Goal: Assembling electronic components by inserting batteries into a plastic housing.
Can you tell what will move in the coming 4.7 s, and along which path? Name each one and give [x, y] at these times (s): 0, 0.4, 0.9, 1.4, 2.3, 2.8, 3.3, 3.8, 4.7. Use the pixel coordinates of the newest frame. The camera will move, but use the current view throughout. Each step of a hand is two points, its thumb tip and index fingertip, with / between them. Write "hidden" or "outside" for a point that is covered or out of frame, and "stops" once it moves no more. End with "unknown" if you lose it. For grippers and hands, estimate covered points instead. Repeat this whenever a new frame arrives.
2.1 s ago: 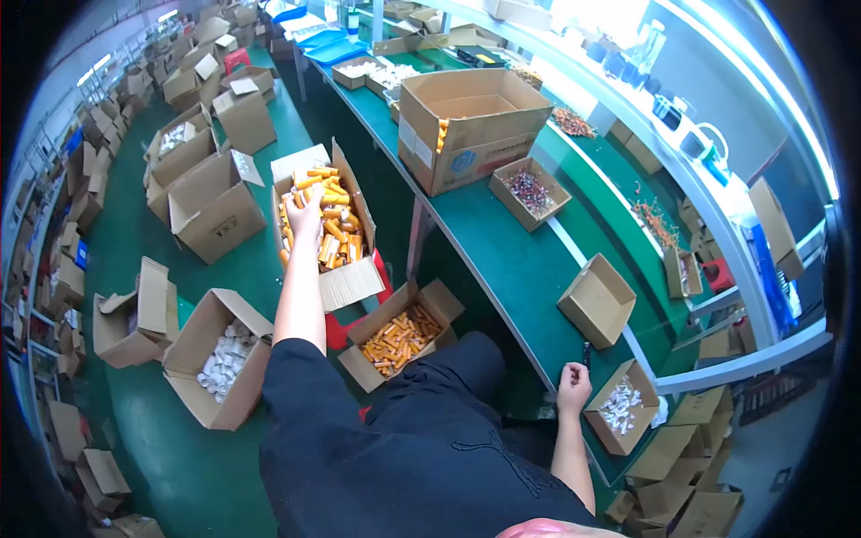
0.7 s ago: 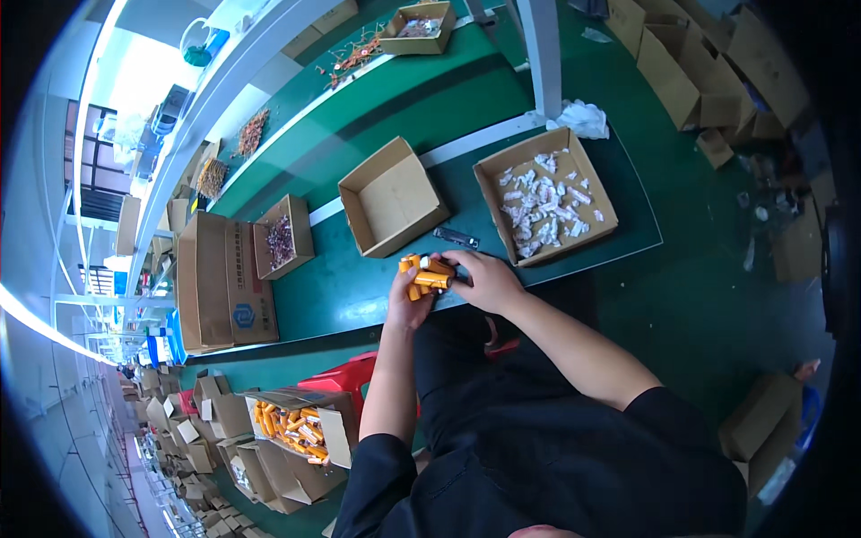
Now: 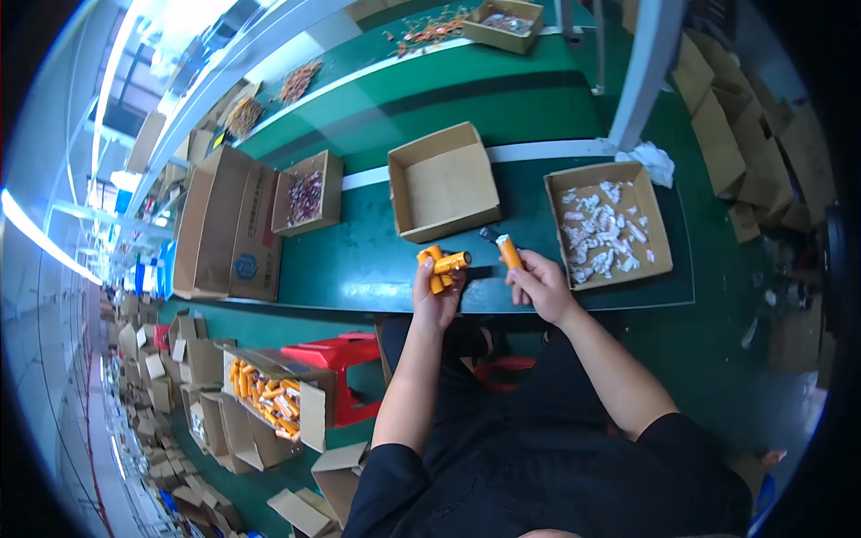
orange cylindrical battery with wire lead: [510, 253] [517, 248] [522, 272] [505, 346] [491, 382] [504, 376] [514, 379] [536, 391] [488, 396]
orange cylindrical battery with wire lead: [452, 262] [445, 247] [435, 252] stops
bunch of orange batteries: [435, 269] [410, 251] [410, 266] stops
narrow black circuit board: [490, 235] [490, 235] [490, 235] [490, 235] [490, 235] [490, 235] [490, 235] [501, 255] [435, 374]
left hand: [435, 264]/[439, 246] [429, 251]/[408, 240] [447, 305]/[435, 293] [479, 368]/[456, 344] [374, 420]/[350, 392] unknown
right hand: [510, 278]/[503, 264] [518, 264]/[513, 249] [515, 289]/[517, 268] [499, 358]/[505, 332] [480, 366]/[482, 363] [497, 353]/[495, 357] [510, 358]/[506, 357] [540, 369]/[534, 368] [489, 390]/[484, 389]

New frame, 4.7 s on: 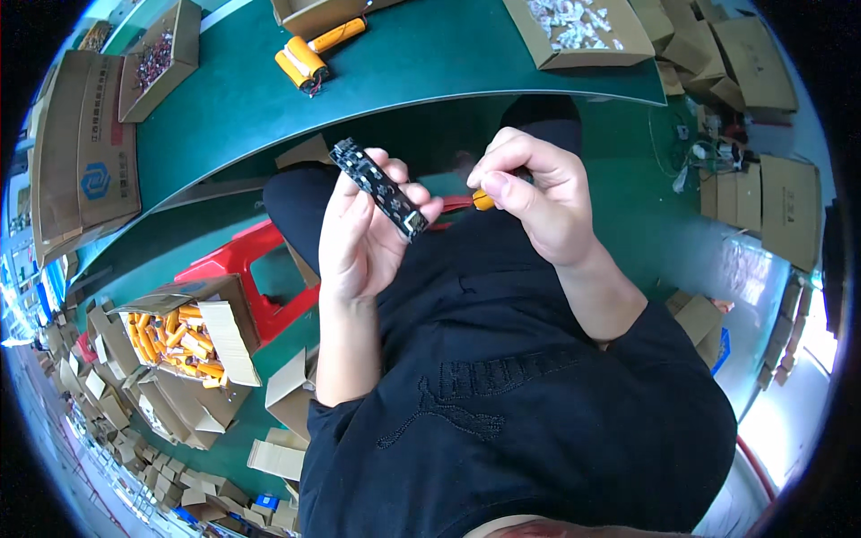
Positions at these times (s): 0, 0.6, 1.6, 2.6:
orange cylindrical battery with wire lead: [486, 198] [520, 224] [523, 211] hidden
narrow black circuit board: [379, 188] [430, 202] [439, 241] [441, 250]
left hand: [367, 198]/[385, 150] [431, 213]/[432, 157] [459, 271]/[442, 215] [458, 277]/[439, 225]
right hand: [485, 187]/[476, 187] [478, 202]/[470, 208] [483, 233]/[473, 233] [483, 240]/[476, 231]

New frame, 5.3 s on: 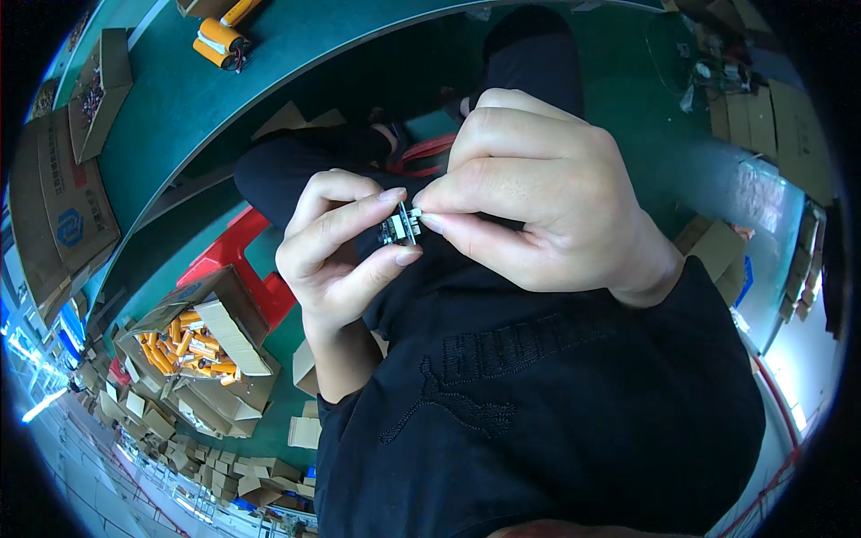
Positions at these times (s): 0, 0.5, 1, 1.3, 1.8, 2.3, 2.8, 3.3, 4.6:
orange cylindrical battery with wire lead: hidden hidden hidden hidden hidden [455, 165] [438, 148] [429, 139] [441, 161]
narrow black circuit board: [400, 227] [401, 230] [401, 233] [401, 235] [410, 230] [368, 201] [363, 195] [354, 178] [359, 163]

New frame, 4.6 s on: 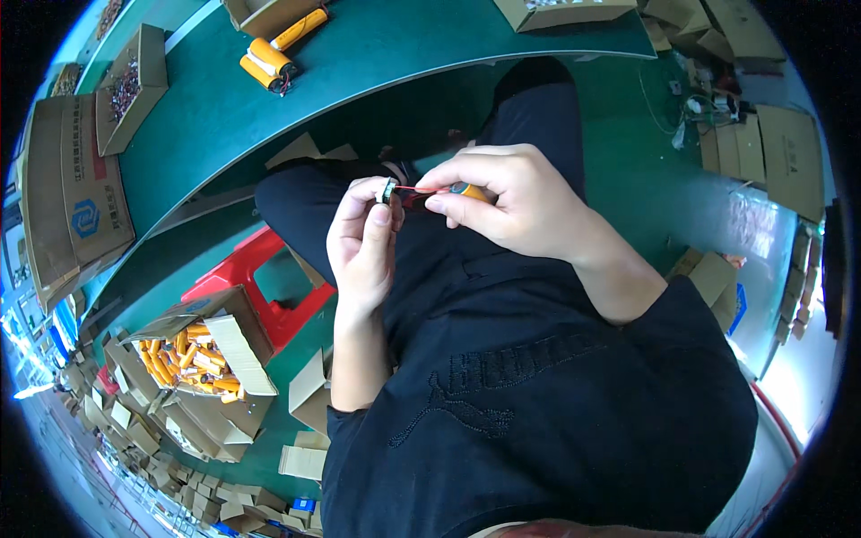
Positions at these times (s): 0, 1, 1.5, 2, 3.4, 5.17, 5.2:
orange cylindrical battery with wire lead: [300, 30] [300, 30] [300, 30] [332, 40] [383, 33] hidden hidden
narrow black circuit board: [391, 192] [220, 331] [243, 292] [288, 213] [318, 162] [337, 200] [334, 208]
left hand: [382, 205]/[387, 180] [204, 337]/[197, 320] [231, 287]/[221, 275] [295, 223]/[280, 202] [300, 155]/[306, 132] [345, 219]/[337, 191] [344, 223]/[335, 194]
right hand: [444, 203]/[437, 197] [317, 214]/[298, 228] [308, 55]/[296, 27] [324, 48]/[325, 29] [394, 34]/[368, 20] [390, 181]/[386, 204] [387, 188]/[384, 214]

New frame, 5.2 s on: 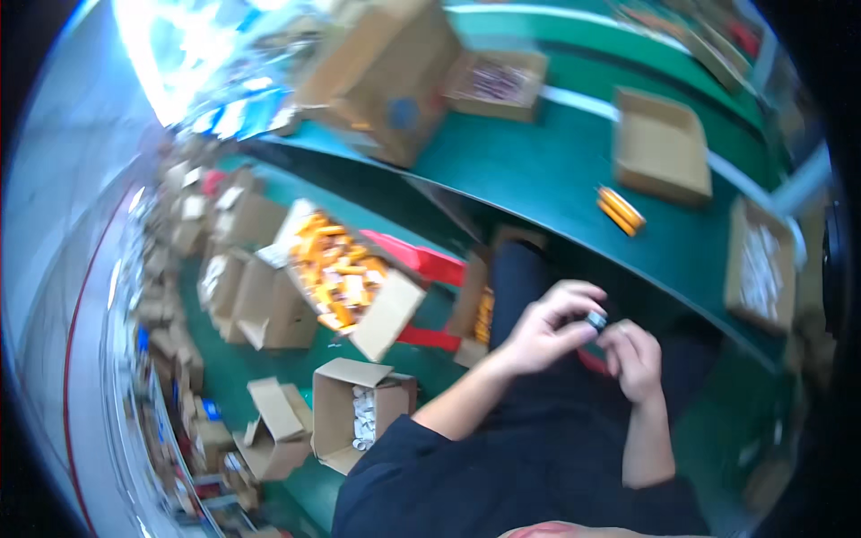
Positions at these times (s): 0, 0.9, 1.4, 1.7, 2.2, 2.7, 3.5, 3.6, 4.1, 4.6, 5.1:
orange cylindrical battery with wire lead: hidden [618, 390] hidden hidden hidden hidden hidden hidden [613, 381] [623, 363] [620, 360]
narrow black circuit board: [595, 320] [585, 348] [588, 360] [586, 364] [584, 366] [579, 368] [570, 370] [571, 371] [580, 354] [580, 337] [584, 338]
left hand: [591, 332]/[602, 315] [582, 367]/[598, 340] [583, 374]/[599, 351] [580, 379]/[598, 358] [579, 381]/[596, 360] unknown
right hand: [617, 336]/[603, 346] [606, 376]/[606, 392] [607, 373]/[612, 382] [605, 375]/[614, 386] [603, 376]/[611, 386] [600, 379]/[606, 388] [593, 381]/[602, 392] [594, 381]/[603, 391] [593, 372]/[600, 374] [603, 349]/[603, 343] [603, 349]/[599, 346]

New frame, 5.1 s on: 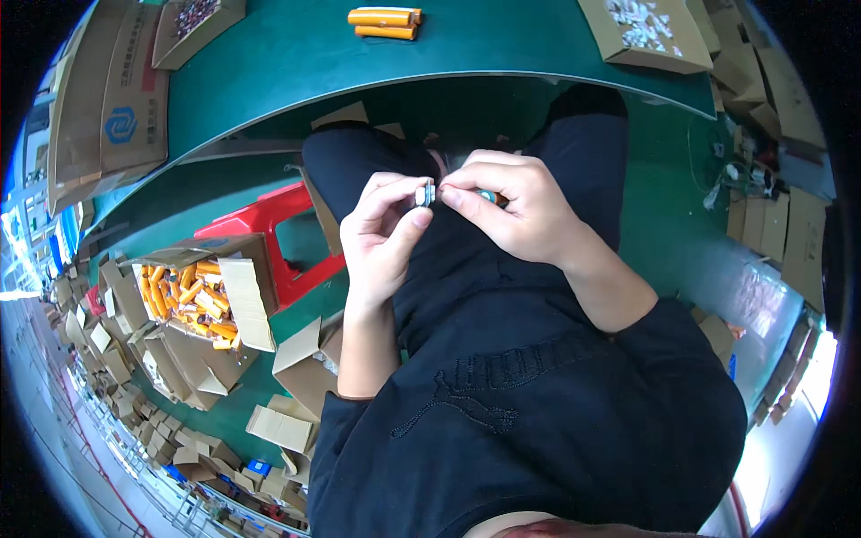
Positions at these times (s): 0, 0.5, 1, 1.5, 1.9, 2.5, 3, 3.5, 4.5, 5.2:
orange cylindrical battery with wire lead: [490, 198] [478, 211] [455, 201] [320, 224] hidden hidden hidden hidden hidden hidden
narrow black circuit board: [424, 196] [396, 208] [280, 251] [273, 261] [322, 216] [361, 216] [412, 183] [392, 58] [391, 31] [380, 34]
left hand: [427, 211]/[425, 181] [402, 221]/[401, 196] [266, 248]/[268, 219] [255, 263]/[258, 234] [307, 214]/[316, 189] [349, 210]/[358, 190] [404, 187]/[412, 170] [389, 70]/[389, 53] [399, 41]/[391, 28] [384, 41]/[382, 29]
right hand: [456, 197]/[448, 197] [444, 206]/[438, 213] [454, 158]/[426, 174] [377, 168]/[360, 168] [394, 13]/outside [391, 31]/[396, 15] [389, 20]/[396, 12] [391, 15]/[397, 9] outside/[409, 9] [392, 7]/[406, 16]

